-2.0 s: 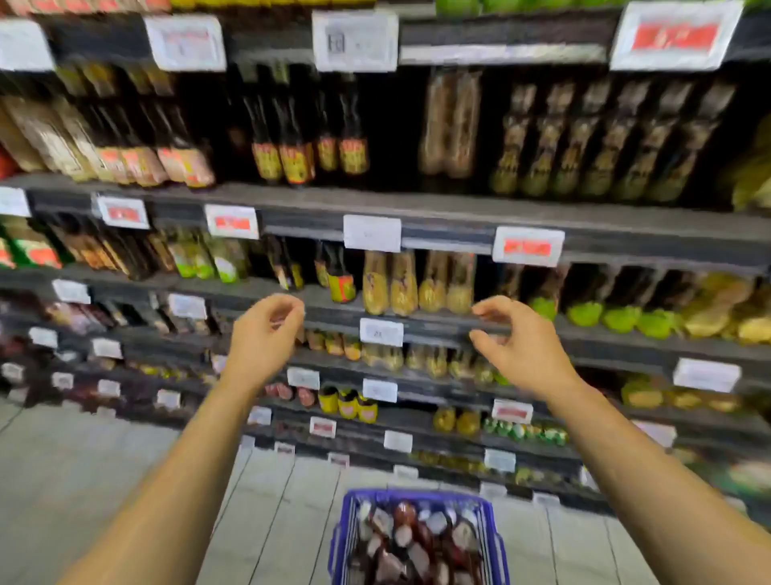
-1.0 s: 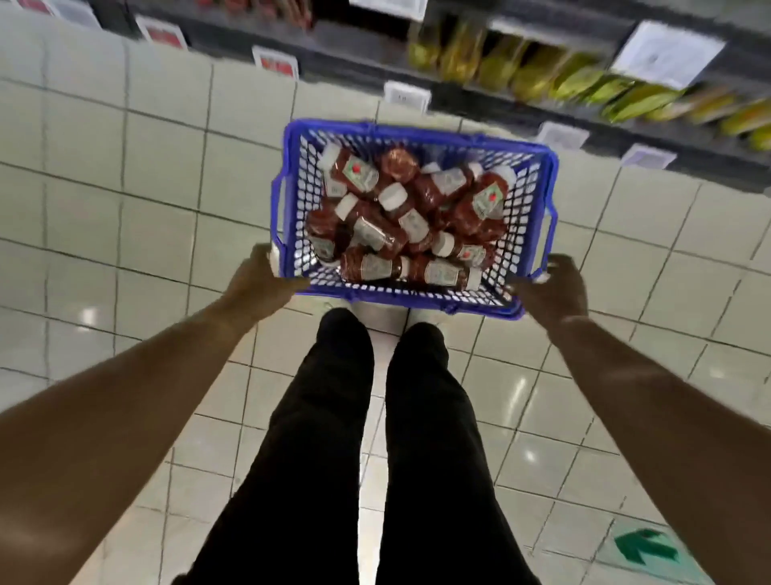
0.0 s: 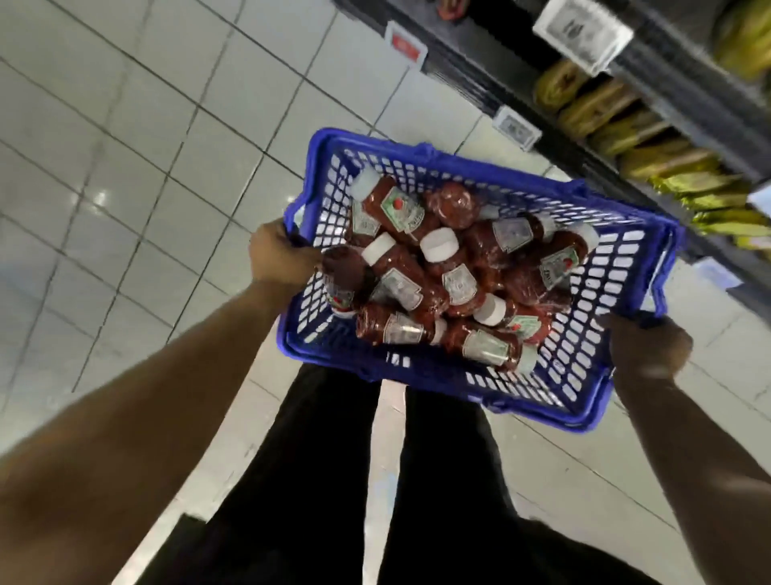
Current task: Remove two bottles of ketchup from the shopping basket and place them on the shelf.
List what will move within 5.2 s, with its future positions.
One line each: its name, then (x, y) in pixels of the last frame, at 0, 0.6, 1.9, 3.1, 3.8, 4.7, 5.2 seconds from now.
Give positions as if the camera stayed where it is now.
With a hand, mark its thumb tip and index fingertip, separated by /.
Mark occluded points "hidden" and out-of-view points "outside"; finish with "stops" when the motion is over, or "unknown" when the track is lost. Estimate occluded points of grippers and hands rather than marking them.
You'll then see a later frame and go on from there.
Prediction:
blue shopping basket: (472, 277) hidden hidden hidden outside outside outside
left hand: (312, 256)/(301, 254) outside outside outside outside unknown
right hand: (598, 313)/(617, 322) (724, 479)/(754, 394) unknown

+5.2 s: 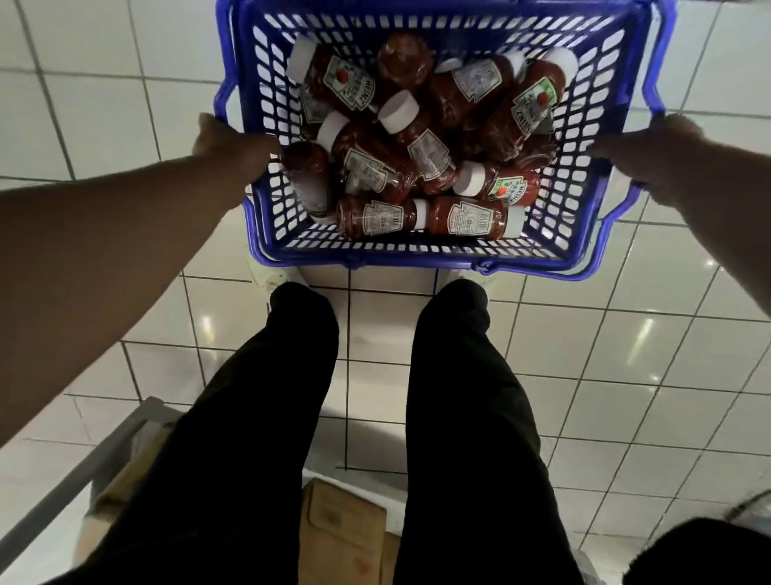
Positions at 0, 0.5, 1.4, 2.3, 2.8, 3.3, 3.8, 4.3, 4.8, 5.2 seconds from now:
blue shopping basket: (436, 130) (422, 122) (422, 122) (422, 122) (422, 122) hidden hidden hidden hidden hidden
Heinz ketchup bottle: (530, 106) (530, 106) (536, 132) hidden hidden hidden hidden hidden hidden hidden
left hand: (278, 145)/(224, 134) (387, 157)/(352, 160) (413, 166)/(376, 164) unknown
right hand: (583, 148)/(608, 135) (501, 194)/(515, 193) (542, 125)/(523, 142) unknown

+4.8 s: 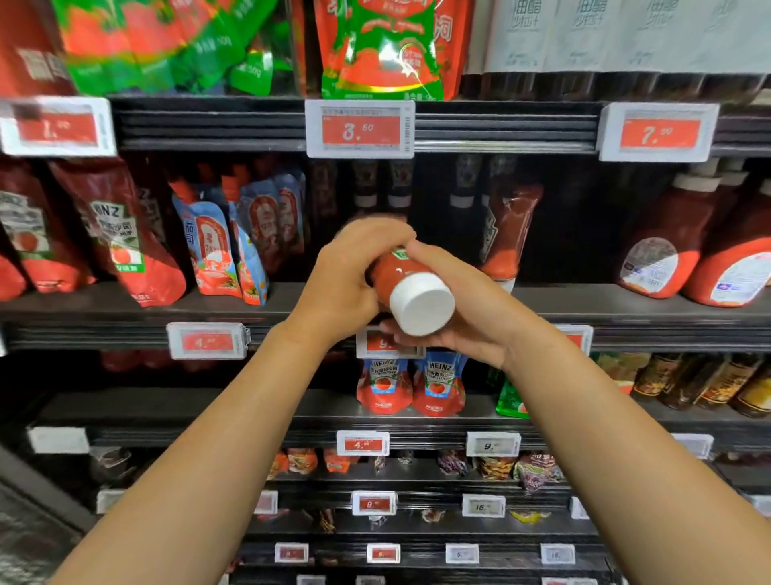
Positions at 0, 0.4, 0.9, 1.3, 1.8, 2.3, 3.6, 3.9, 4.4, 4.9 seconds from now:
Heinz ketchup bottle: (404, 280) (404, 247) (390, 241) (388, 232) (384, 226) (384, 221) (366, 195) (368, 187) (367, 177) (367, 175)
Heinz ketchup bottle: (508, 232) (508, 232) (508, 232) (508, 232) (493, 236) (466, 234) (426, 201) (412, 188) (405, 180) (405, 179)
left hand: (401, 277)/(407, 234) (362, 221)/(356, 213) (403, 254)/(386, 217) (396, 251)/(371, 210) (393, 241)/(369, 210) (456, 272)/(440, 235) (374, 216)/(343, 148) (374, 207)/(347, 146) (379, 199)/(342, 146) (379, 201)/(354, 178)
right hand: (404, 249)/(389, 262) (388, 268)/(401, 244) (380, 282)/(402, 231) (492, 261)/(535, 247) (479, 276)/(484, 242) (455, 275)/(460, 244) (423, 219)/(432, 199) (410, 206)/(419, 188) (397, 194)/(416, 177) (395, 203)/(421, 180)

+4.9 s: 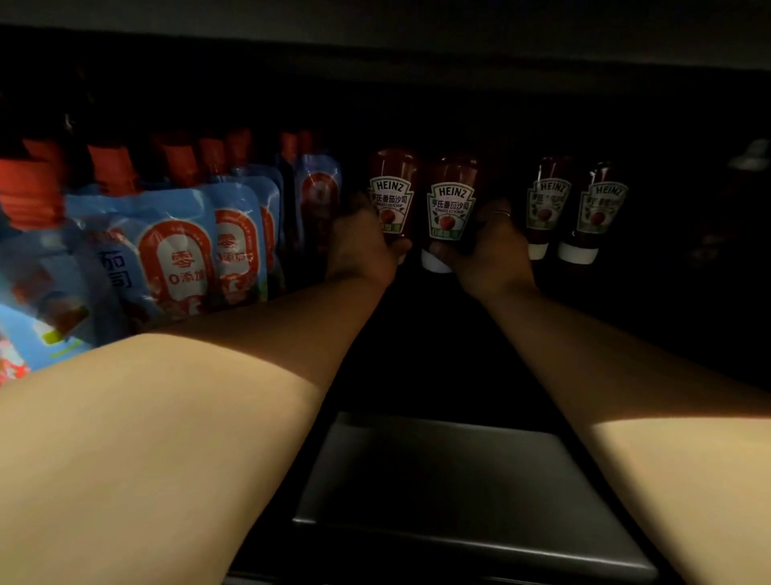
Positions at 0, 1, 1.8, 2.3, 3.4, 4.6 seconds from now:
left hand: (405, 241)/(370, 204) (398, 237)/(360, 214) (357, 322)/(354, 307) outside outside outside
right hand: (430, 246)/(473, 214) (451, 253)/(459, 242) (701, 426)/(744, 405) outside outside outside

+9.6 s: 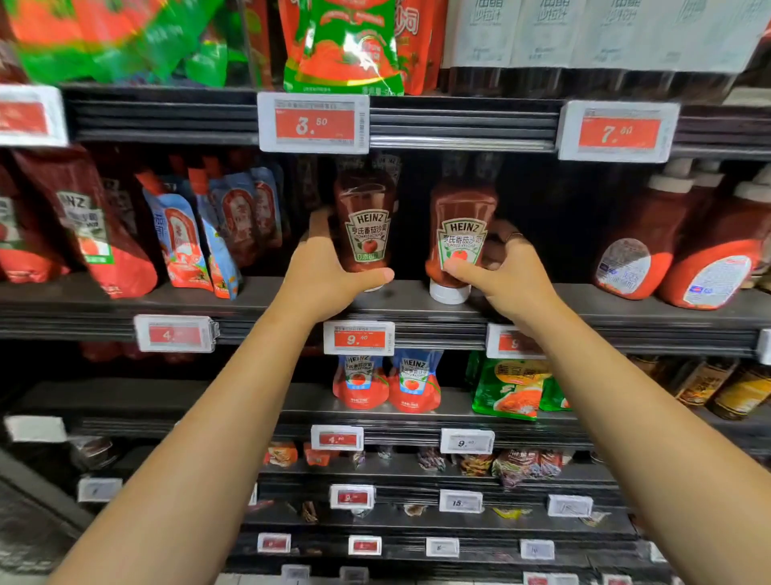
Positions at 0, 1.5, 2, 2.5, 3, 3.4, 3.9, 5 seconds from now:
Heinz ketchup bottle: (365, 227) (390, 194) (382, 191) (382, 191) (383, 192) (397, 193) (436, 176) (425, 174)
Heinz ketchup bottle: (459, 241) (432, 186) (426, 180) (415, 170) (416, 168) (416, 168) (416, 168) hidden
left hand: (390, 276)/(362, 250) (400, 224)/(392, 194) (394, 217)/(377, 186) (393, 219)/(380, 185) (394, 219)/(376, 185) (408, 224)/(391, 193) (379, 214)/(358, 195) (391, 196)/(331, 171)
right hand: (446, 270)/(469, 235) (421, 203)/(431, 183) (420, 206)/(427, 132) (422, 171)/(420, 127) (429, 175)/(431, 128) (386, 193)/(397, 163) (425, 171)/(440, 155) (413, 197)/(436, 167)

